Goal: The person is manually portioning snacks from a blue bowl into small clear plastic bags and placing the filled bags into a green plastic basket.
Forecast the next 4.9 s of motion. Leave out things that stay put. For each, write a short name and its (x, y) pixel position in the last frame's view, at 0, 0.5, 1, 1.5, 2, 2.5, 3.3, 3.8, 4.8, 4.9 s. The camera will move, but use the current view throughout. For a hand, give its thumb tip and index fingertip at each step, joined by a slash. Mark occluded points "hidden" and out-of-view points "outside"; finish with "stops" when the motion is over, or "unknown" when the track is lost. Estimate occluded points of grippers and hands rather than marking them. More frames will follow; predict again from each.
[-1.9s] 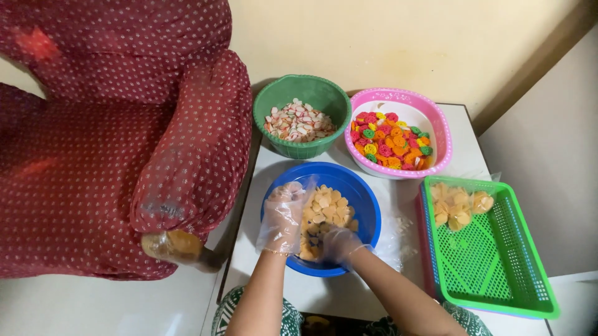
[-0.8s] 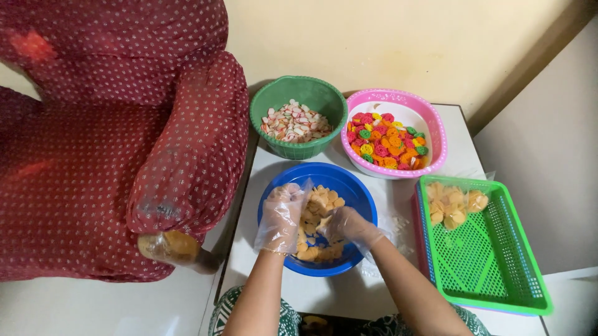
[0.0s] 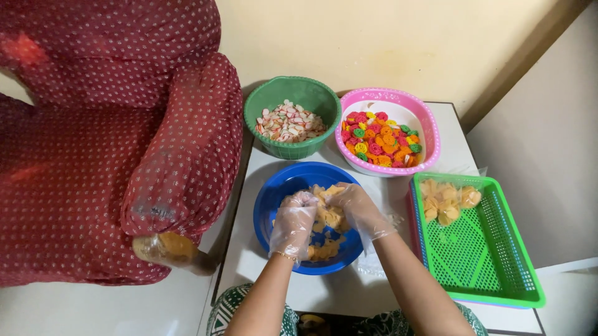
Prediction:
left hand: (317, 200)/(317, 203) (315, 199)/(316, 202) (317, 203)/(317, 206) (320, 204)/(318, 206) (325, 204)/(324, 209) (320, 201)/(318, 207) (320, 203)/(319, 208) (320, 202)/(321, 208) (290, 182)/(294, 190) (288, 183)/(293, 191)

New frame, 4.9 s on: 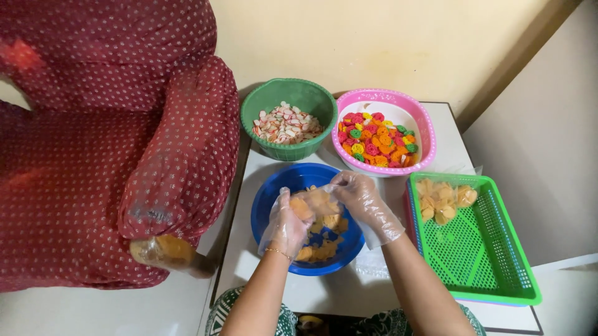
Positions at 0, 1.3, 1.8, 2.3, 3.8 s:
small clear plastic bag: (313, 203) (293, 191) (295, 193) (307, 200) (318, 205)
handful of tan snack chips: hidden hidden (331, 226) (340, 195) (346, 191)
left hand: (286, 182)/(291, 190) (257, 178)/(284, 182) (266, 179)/(279, 186) (283, 187)/(289, 190) (293, 190)/(295, 194)
right hand: (331, 192)/(327, 188) (331, 245)/(334, 242) (339, 231)/(332, 228) (341, 191)/(341, 184) (345, 199)/(337, 187)

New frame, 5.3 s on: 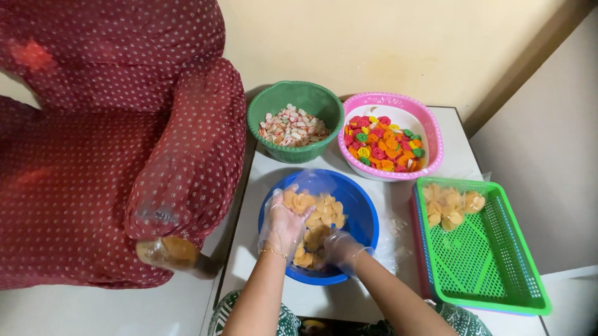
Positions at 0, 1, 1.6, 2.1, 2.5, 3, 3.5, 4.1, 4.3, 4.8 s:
small clear plastic bag: (305, 195) (305, 199) (320, 204) (322, 205) (321, 206) (321, 206) (321, 206) (302, 194) stops
handful of tan snack chips: hidden (339, 212) (348, 192) (346, 196) (343, 196) (339, 199) hidden hidden hidden hidden
left hand: (276, 188)/(295, 184) (271, 189)/(293, 185) (284, 191)/(307, 191) (289, 189)/(305, 192) (290, 190)/(303, 194) (292, 189)/(301, 193) (294, 189)/(302, 195) (275, 187)/(296, 188) (273, 185)/(294, 187) (268, 186)/(291, 186)
right hand: (316, 264)/(323, 242) (339, 214)/(337, 211) (343, 195)/(349, 191) (345, 198)/(345, 195) (344, 196)/(343, 194) (345, 198)/(343, 194) (346, 198)/(343, 191) (336, 220)/(335, 214) (324, 248)/(332, 232) (314, 268)/(323, 256)

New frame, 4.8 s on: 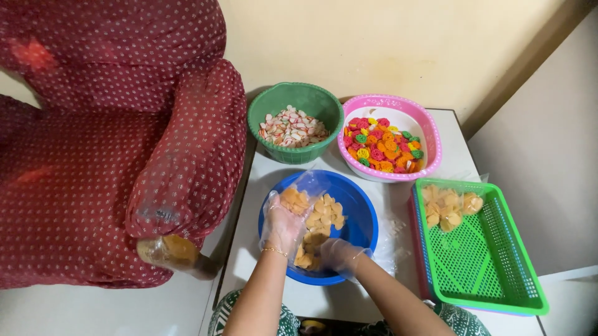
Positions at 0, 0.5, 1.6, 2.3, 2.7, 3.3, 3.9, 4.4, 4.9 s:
small clear plastic bag: (301, 194) (301, 195) (324, 204) (323, 205) (326, 207) (325, 206) (325, 206) (304, 194) (302, 193)
left hand: (268, 185)/(291, 186) (268, 186)/(289, 187) (294, 191)/(300, 196) (296, 190)/(303, 197) (297, 192)/(307, 197) (295, 192)/(302, 197) (298, 192)/(306, 197) (281, 193)/(302, 193) (269, 185)/(286, 183)
right hand: (314, 268)/(322, 256) (332, 244)/(330, 237) (345, 192)/(346, 188) (347, 195)/(348, 193) (348, 188)/(350, 190) (349, 194)/(347, 193) (348, 193)/(342, 189) (346, 198)/(347, 192) (303, 266)/(323, 247)

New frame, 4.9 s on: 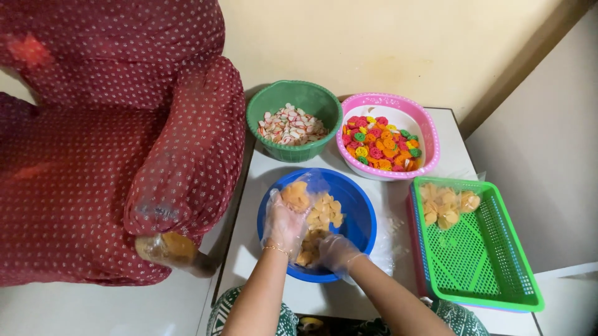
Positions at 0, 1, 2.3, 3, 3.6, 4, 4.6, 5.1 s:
small clear plastic bag: (300, 191) (298, 193) (320, 201) (321, 202) (320, 201) (320, 201) (321, 202) (306, 192)
handful of tan snack chips: hidden (327, 226) (351, 194) (351, 193) (349, 193) (346, 192) hidden hidden
left hand: (267, 183)/(284, 181) (266, 183)/(280, 185) (295, 188)/(310, 192) (301, 178)/(309, 187) (290, 186)/(297, 192) (290, 186)/(297, 191) (291, 186)/(296, 190) (285, 189)/(306, 187)
right hand: (301, 264)/(321, 245) (325, 232)/(326, 228) (347, 203)/(345, 191) (351, 203)/(347, 188) (351, 201)/(348, 186) (351, 201)/(347, 188) (351, 197)/(348, 187) (353, 189)/(351, 180)

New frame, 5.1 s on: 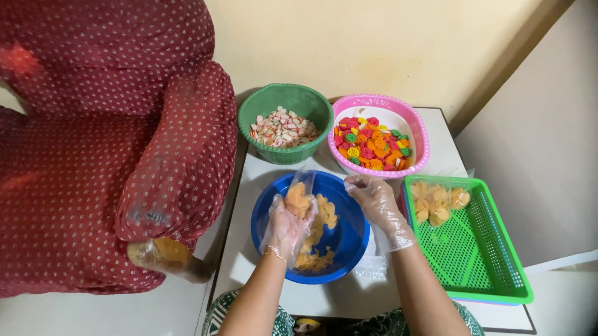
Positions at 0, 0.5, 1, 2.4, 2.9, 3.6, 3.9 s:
small clear plastic bag: (299, 195) (318, 201) (319, 203) (295, 193) (294, 193) (324, 210) (323, 209)
left hand: (278, 192)/(298, 190) (291, 191)/(310, 194) (292, 199)/(316, 197) (273, 196)/(289, 186) (265, 192)/(282, 186) (295, 196)/(303, 199) (294, 196)/(304, 198)
right hand: (345, 191)/(343, 182) (335, 198)/(331, 194) (334, 203)/(327, 199) (313, 270)/(313, 270) (326, 246)/(327, 246) (350, 196)/(347, 195) (351, 202)/(346, 199)

